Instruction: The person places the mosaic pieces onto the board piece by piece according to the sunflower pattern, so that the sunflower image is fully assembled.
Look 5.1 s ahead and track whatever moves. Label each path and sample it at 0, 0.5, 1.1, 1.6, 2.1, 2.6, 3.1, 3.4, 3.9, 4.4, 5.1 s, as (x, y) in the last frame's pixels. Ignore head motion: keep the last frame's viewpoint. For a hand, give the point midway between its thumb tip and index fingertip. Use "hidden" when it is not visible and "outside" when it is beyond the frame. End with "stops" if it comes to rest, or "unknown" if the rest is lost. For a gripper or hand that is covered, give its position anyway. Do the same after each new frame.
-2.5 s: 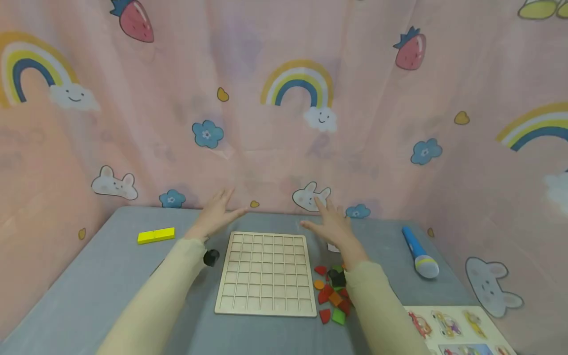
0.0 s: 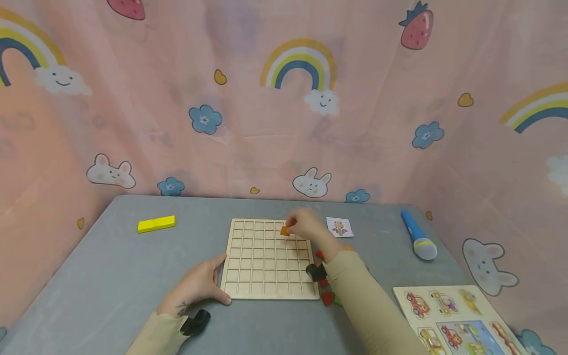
orange square tile: (285, 231) (268, 232) stops
red triangle tile: hidden hidden hidden hidden (314, 237) (264, 228) (258, 231) stops
red triangle tile: (363, 268) (363, 268) (363, 268) (363, 268) (363, 268) (363, 268) (363, 268) (363, 268) (363, 268) (332, 251) (289, 229)
right hand: (297, 229) (278, 228) (301, 219) (334, 258) (319, 243) (274, 226) (267, 228) (269, 222) (342, 239) (372, 269) (297, 228)

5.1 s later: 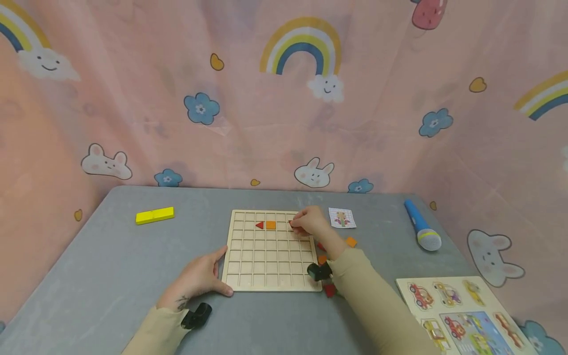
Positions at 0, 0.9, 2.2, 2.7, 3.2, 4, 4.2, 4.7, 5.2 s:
orange round tile: hidden hidden (323, 260) (300, 237) (273, 235) stops
orange square tile: (351, 242) (351, 242) (351, 242) (351, 242) (351, 242) (338, 233) (334, 231) (325, 226) (261, 233)
right hand: (300, 222) (296, 217) (330, 260) (308, 236) (283, 233) (338, 224) (357, 240) (333, 226) (269, 229)

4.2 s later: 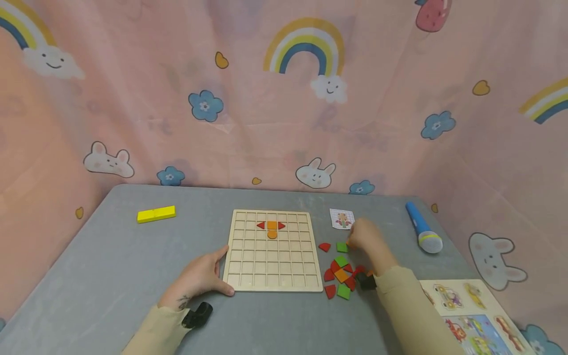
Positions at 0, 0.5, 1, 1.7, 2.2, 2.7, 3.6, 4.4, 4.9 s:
orange square tile: (334, 230) (325, 225) (261, 231) stops
orange square tile: (374, 275) (374, 275) (374, 275) (374, 275) (374, 275) (341, 259) (287, 233) stops
right hand: (358, 240) (334, 226) (269, 227) (273, 225) (354, 237) (380, 275) (296, 230) (291, 228) (332, 241)

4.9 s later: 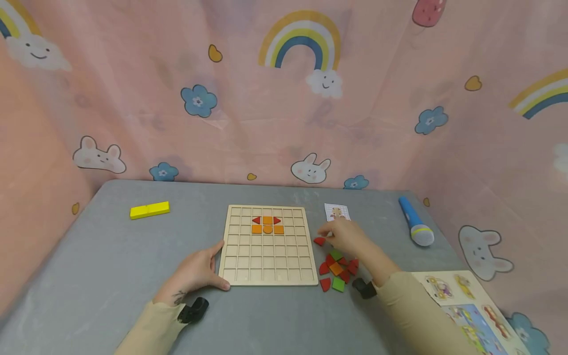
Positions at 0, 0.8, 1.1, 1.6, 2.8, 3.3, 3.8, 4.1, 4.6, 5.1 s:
orange square tile: (336, 268) (335, 269) (314, 244) (270, 238) stops
red triangle tile: (343, 261) (343, 261) (343, 261) (343, 261) (343, 261) (335, 251) (327, 241) (295, 235) (281, 239) (280, 239)
right hand: (328, 236) (343, 270) (321, 244) (277, 235) (335, 237) (351, 263) (334, 241) (300, 233) (289, 238) (288, 236)

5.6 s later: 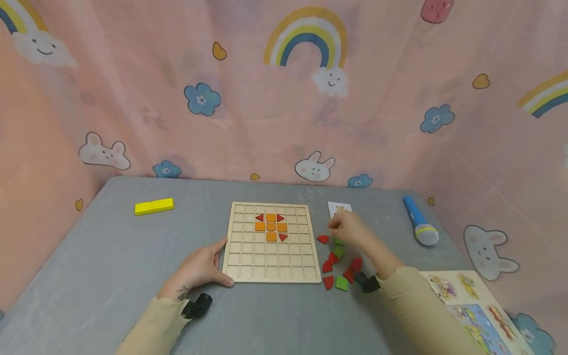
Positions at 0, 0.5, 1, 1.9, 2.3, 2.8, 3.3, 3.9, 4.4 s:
red triangle tile: (358, 260) (357, 261) (315, 235) (261, 236) stops
green square tile: (338, 241) (338, 241) (338, 241) (338, 241) (338, 241) (338, 241) (340, 241) (283, 239) (271, 247)
right hand: (337, 230) (369, 263) (323, 236) (269, 234) (288, 216) (341, 232) (346, 242) (293, 236) (282, 242)

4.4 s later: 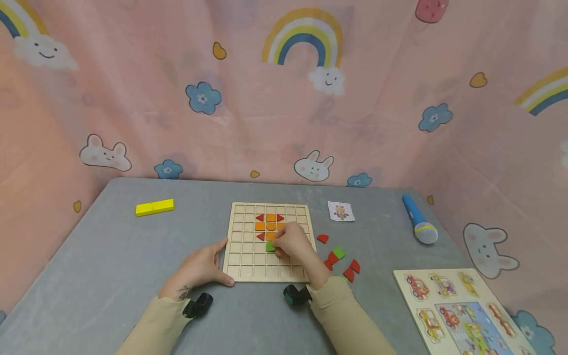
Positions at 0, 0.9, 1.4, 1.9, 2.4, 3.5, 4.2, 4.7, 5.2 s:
green square tile: (338, 253) (339, 253) (303, 248) (273, 258) stops
green square tile: (341, 281) (341, 281) (341, 281) (341, 281) (341, 281) (299, 268) (272, 270) stops
right hand: (282, 242) (349, 254) (313, 246) (284, 255) (310, 243) (309, 264) (285, 265) (332, 240) (331, 241)

